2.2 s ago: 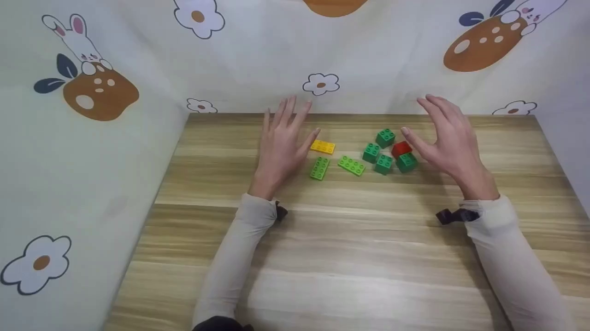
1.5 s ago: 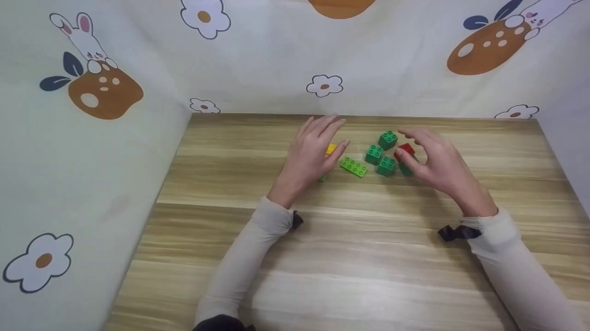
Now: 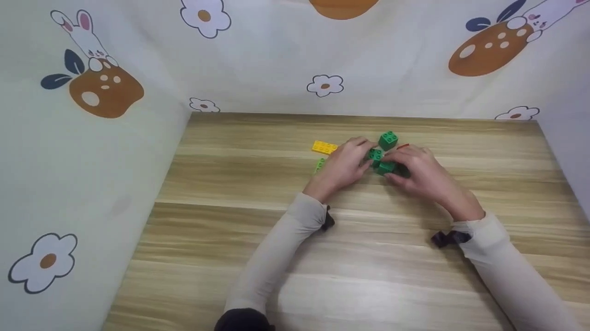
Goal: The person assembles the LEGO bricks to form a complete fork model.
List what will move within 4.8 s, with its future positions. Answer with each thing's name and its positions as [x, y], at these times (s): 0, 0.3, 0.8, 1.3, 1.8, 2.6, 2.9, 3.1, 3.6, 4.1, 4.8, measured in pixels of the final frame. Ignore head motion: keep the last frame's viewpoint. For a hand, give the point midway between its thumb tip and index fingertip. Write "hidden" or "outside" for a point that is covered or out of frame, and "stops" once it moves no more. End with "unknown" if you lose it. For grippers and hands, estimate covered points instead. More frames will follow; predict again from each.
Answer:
dark green square brick: [375, 155] [375, 157] [373, 158] [373, 161] [373, 174] [371, 185] stops
dark green square brick: [385, 167] [385, 167] [384, 169] [388, 167] [384, 162] [375, 173] [373, 175] stops
left hand: [372, 156] [371, 157] [369, 159] [370, 163] [368, 174] [365, 181] stops
right hand: [381, 171] [380, 171] [380, 171] [384, 167] [380, 163] [370, 176] stops

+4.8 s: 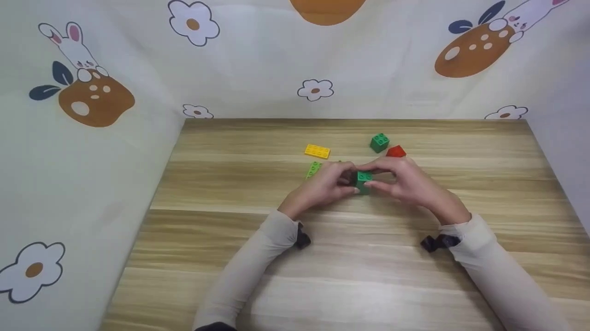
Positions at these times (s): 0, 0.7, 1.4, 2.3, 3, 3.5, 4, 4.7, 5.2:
dark green square brick: [363, 189] [364, 189] [363, 188] [320, 153] [298, 151] stops
dark green square brick: [364, 179] [364, 178] [365, 175] [317, 143] [296, 141] stops
lime green flat plate: [313, 169] [313, 169] [313, 169] [313, 169] [313, 169] [313, 169] [315, 172] [327, 179] [333, 184]
lime green flat plate: hidden hidden hidden [346, 169] [345, 170] [347, 169] [353, 175] [355, 184] [358, 185]
left hand: [357, 186] [356, 187] [356, 186] [312, 154] [290, 152] [289, 160] [305, 178] [317, 184] [321, 189]
right hand: [359, 181] [359, 181] [358, 177] [355, 175] [345, 173] [347, 177] [353, 181] [356, 189] [358, 189]

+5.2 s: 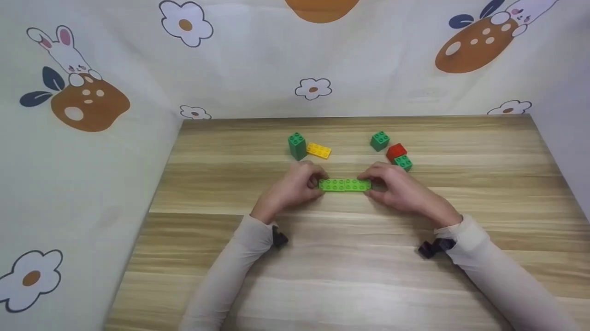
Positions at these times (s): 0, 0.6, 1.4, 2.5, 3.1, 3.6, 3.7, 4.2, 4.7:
dark green square brick: [403, 163] [403, 163] [403, 163] [400, 164] [394, 167] [375, 173] [371, 176] [368, 179] [367, 179]
right hand: [358, 189] [358, 189] [358, 189] [397, 167] [389, 169] [373, 176] [370, 178] [366, 182] [362, 183]

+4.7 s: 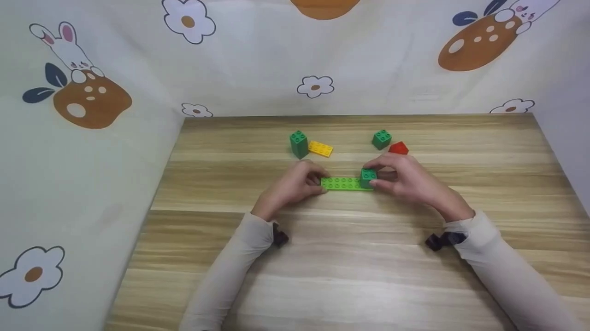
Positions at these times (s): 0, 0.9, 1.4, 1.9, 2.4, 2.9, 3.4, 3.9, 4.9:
right hand: [364, 181] [365, 183] [364, 184] [364, 186] [364, 186] [364, 186] [363, 182] [367, 168] [393, 153]

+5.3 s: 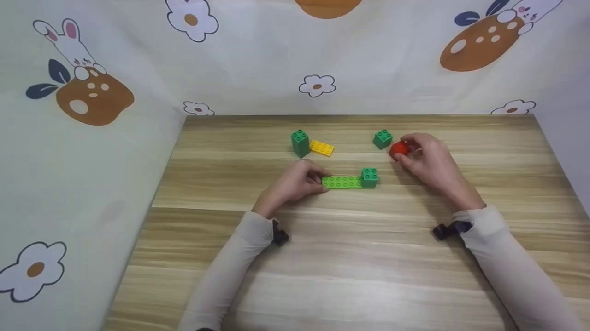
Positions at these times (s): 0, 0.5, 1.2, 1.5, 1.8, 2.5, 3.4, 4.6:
red square brick: [398, 150] [396, 148] [386, 151] [381, 153] [375, 155] [363, 158] [352, 173] [350, 176]
right hand: [396, 151] [393, 149] [384, 152] [380, 154] [375, 155] [364, 160] [350, 175] [347, 179]

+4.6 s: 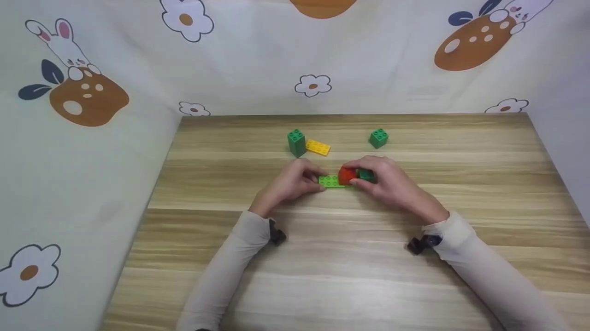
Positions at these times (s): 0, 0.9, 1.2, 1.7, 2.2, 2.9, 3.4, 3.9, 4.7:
right hand: [343, 178] [339, 180] [340, 181] [342, 181] [341, 181] [353, 160] [373, 145] [374, 142] [377, 147]

